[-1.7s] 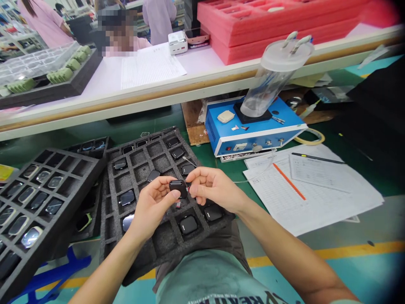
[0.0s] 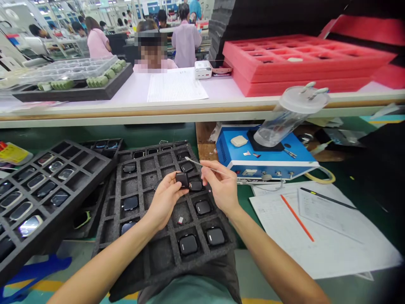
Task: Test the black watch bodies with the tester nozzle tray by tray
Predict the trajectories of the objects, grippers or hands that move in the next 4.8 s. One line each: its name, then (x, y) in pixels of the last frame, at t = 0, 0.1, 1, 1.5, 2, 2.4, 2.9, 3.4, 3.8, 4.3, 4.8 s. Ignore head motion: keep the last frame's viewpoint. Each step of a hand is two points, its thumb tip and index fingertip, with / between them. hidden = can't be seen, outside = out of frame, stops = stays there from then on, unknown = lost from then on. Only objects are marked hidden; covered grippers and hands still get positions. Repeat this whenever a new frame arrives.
black watch body: (182, 180) (183, 179) (187, 164) (187, 165) (187, 165) (187, 165) (187, 165) (191, 166) stops
tester nozzle with clear tube: (200, 165) (200, 166) (202, 175) (203, 175) (202, 176) (203, 176) (202, 176) (202, 172) stops
left hand: (186, 181)/(184, 174) (186, 180)/(184, 173) (188, 178)/(185, 168) (188, 178)/(185, 169) (188, 178)/(185, 169) (188, 179)/(185, 169) (188, 179)/(186, 169) (187, 177)/(180, 168) (188, 173)/(179, 166) stops

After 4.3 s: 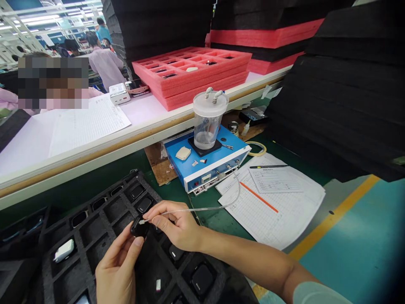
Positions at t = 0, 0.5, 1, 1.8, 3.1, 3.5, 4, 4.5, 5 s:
black watch body: (139, 226) (139, 227) (139, 226) (145, 231) (123, 211) (119, 214) stops
black watch body: hidden hidden hidden hidden (116, 277) (113, 278) outside outside outside
tester nozzle with clear tube: (159, 216) (159, 216) (159, 216) (161, 221) (174, 246) stops
small white and red piece: (158, 285) (158, 285) (158, 285) (158, 285) (158, 285) (151, 286) (138, 289) outside hidden
left hand: (141, 235)/(131, 224) (140, 236)/(131, 225) (140, 236)/(131, 225) (143, 244)/(138, 228) (118, 226)/(119, 212) (126, 272)/(122, 256) outside/(126, 286) outside/(140, 302) outside/(145, 293)
right hand: (151, 220)/(146, 221) (152, 220)/(145, 221) (151, 220)/(146, 221) (155, 225)/(150, 227) (162, 296)/(163, 297) outside/(158, 301) (141, 299)/(136, 298) outside outside

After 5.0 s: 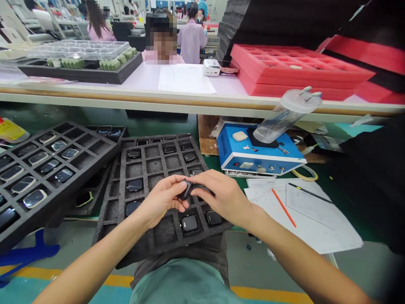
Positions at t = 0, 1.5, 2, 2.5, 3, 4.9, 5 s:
black watch body: (187, 190) (193, 172) (191, 175) (193, 177) (200, 180) hidden hidden
orange stick tool: (284, 208) hidden (199, 187) (199, 189) (203, 189) (259, 192) (258, 203)
left hand: (192, 183)/(192, 182) (189, 161)/(201, 168) (186, 163)/(201, 172) (188, 165)/(203, 175) (194, 166)/(206, 177) unknown

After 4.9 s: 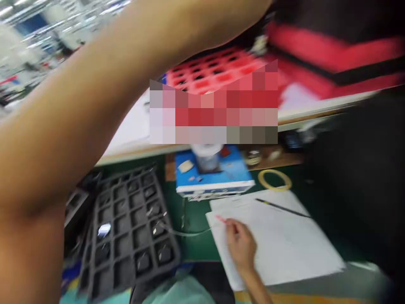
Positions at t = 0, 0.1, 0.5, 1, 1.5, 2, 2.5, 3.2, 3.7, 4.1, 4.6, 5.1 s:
black watch body: (103, 251) (103, 251) (105, 264) (105, 259) (142, 217) (141, 213) (142, 214) (141, 214) (141, 214) stops
tester nozzle with clear tube: (170, 230) (170, 230) (170, 230) (158, 210) (162, 206) (165, 211) (166, 211) (166, 210) (164, 210) (160, 208) stops
orange stick tool: (222, 220) (228, 228) (244, 234) stops
right hand: (230, 225)/(227, 226) (228, 231)/(229, 228) (210, 242)/(211, 235) (149, 236)/(152, 230) (144, 216)/(142, 215) (146, 217)/(142, 216) (147, 216)/(143, 214) (147, 216)/(144, 213) (145, 215)/(143, 214) (144, 212)/(142, 211) stops

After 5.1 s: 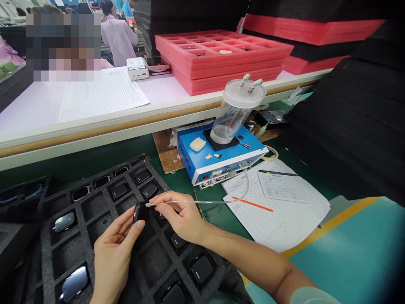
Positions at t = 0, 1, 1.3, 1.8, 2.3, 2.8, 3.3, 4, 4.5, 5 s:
black watch body: (120, 190) (120, 190) (120, 190) (120, 190) (120, 190) (123, 194) (145, 209) (150, 211) (151, 210) (149, 207)
black watch body: (141, 213) (142, 214) (141, 216) (164, 270) (162, 268) (158, 272) stops
tester nozzle with clear tube: (165, 203) (164, 204) (162, 208) (165, 215) (166, 215) (169, 211) (168, 210) (164, 207) (166, 205) (168, 201)
left hand: (143, 219)/(135, 206) (144, 221)/(137, 209) (143, 221)/(136, 208) (160, 288)/(162, 270) (165, 285)/(164, 264) (119, 201)/(121, 195) (144, 210)/(139, 201) (152, 218)/(148, 207) (154, 219)/(149, 208) (154, 216)/(145, 205)
right hand: (157, 205)/(151, 205) (157, 206)/(151, 206) (158, 208)/(153, 208) (163, 216)/(159, 214) (162, 217)/(158, 215) (164, 211)/(159, 210) (166, 211)/(160, 211) (166, 208)/(159, 208) (165, 207)/(159, 207) (161, 202)/(155, 201)

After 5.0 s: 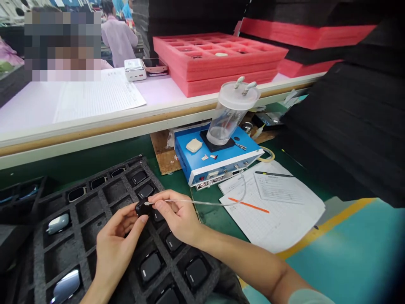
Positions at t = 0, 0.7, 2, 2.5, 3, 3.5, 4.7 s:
black watch body: (144, 209) (144, 207) (126, 262) (126, 262) hidden hidden hidden
black watch body: (66, 286) (66, 286) (74, 291) (123, 235) (146, 217) (146, 218) (141, 212)
tester nozzle with clear tube: (163, 202) (164, 200) (163, 211) (162, 221) (159, 215) (158, 215) (160, 207)
left hand: (149, 217)/(140, 206) (148, 215)/(140, 205) (91, 286)/(100, 264) (110, 254)/(109, 238) (146, 227)/(141, 218) (146, 227)/(142, 219) (146, 221)/(138, 211)
right hand: (155, 203)/(149, 202) (155, 201)/(149, 201) (161, 212)/(156, 211) (159, 218)/(153, 219) (159, 216)/(151, 216) (159, 216)/(150, 217) (153, 210)/(147, 211)

